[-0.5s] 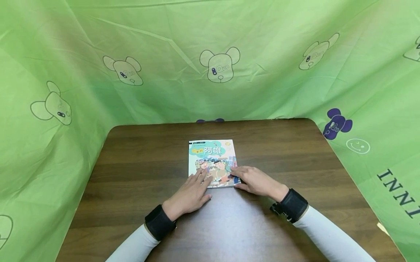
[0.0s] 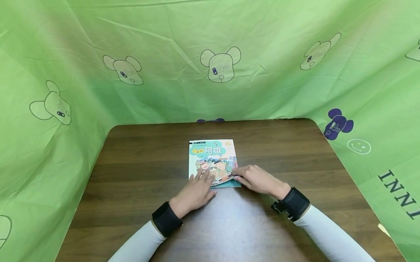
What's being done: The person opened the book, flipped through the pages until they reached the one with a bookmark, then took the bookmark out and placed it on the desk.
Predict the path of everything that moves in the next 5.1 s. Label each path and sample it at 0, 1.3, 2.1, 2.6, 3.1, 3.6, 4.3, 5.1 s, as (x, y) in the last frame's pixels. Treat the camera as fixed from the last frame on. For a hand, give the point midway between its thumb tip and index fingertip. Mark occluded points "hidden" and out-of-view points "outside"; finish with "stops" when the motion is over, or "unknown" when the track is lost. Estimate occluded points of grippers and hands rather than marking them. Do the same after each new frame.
children's picture book: (213, 163) (213, 161) (211, 160) (195, 159) (191, 161) stops
left hand: (219, 185) (213, 167) (200, 166) (180, 161) (191, 179) (195, 190) (197, 193) (197, 190)
right hand: (238, 180) (237, 170) unknown

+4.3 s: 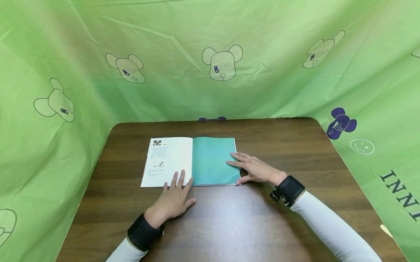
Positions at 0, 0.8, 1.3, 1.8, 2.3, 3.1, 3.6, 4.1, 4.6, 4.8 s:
left hand: (197, 191) (198, 187) (200, 185) (203, 181) (200, 179) (194, 166) (188, 159) (190, 161) (187, 165) (188, 166)
right hand: (236, 174) (233, 168) (233, 163) (234, 158) (237, 150) (232, 169) stops

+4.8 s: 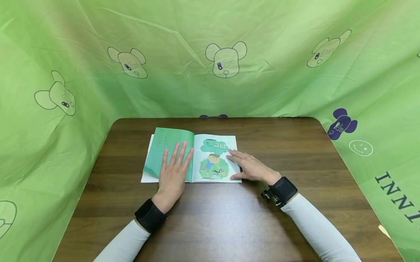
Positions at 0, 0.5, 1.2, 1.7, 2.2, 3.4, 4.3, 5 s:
left hand: (189, 163) (195, 172) (201, 174) (204, 174) (207, 172) (198, 161) (188, 157) (197, 169)
right hand: (233, 168) (235, 170) (233, 167) (233, 163) (234, 159) (235, 167) unknown

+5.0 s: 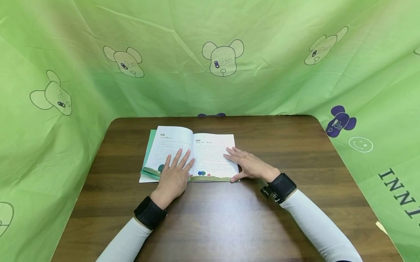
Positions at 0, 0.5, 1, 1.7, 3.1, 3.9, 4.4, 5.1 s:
left hand: (195, 168) (196, 169) (201, 172) (205, 171) (193, 158) (188, 159) (193, 167) (204, 172)
right hand: (233, 169) (231, 168) (230, 165) (230, 160) (232, 166) (232, 169) (233, 168) (229, 164)

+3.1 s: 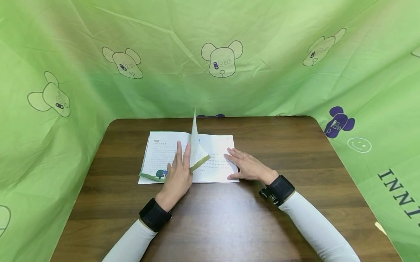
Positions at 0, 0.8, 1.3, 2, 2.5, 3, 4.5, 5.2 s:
left hand: (192, 159) (187, 160) (193, 168) (204, 173) (201, 169) (196, 165) (177, 160) (188, 169)
right hand: (231, 167) (232, 170) (232, 169) (229, 165) (223, 162) (226, 158) (227, 160) (222, 158)

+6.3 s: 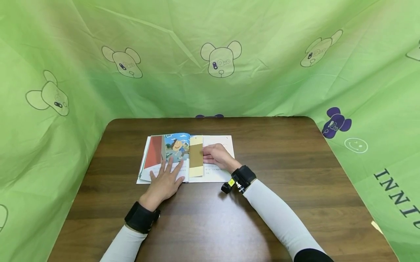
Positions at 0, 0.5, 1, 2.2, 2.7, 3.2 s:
cream and brown bookmark: (196, 156) (196, 155) (198, 155) (243, 151) (253, 155) (252, 157)
right hand: (204, 151) (202, 153) (205, 153) (250, 149) (261, 153) (260, 155)

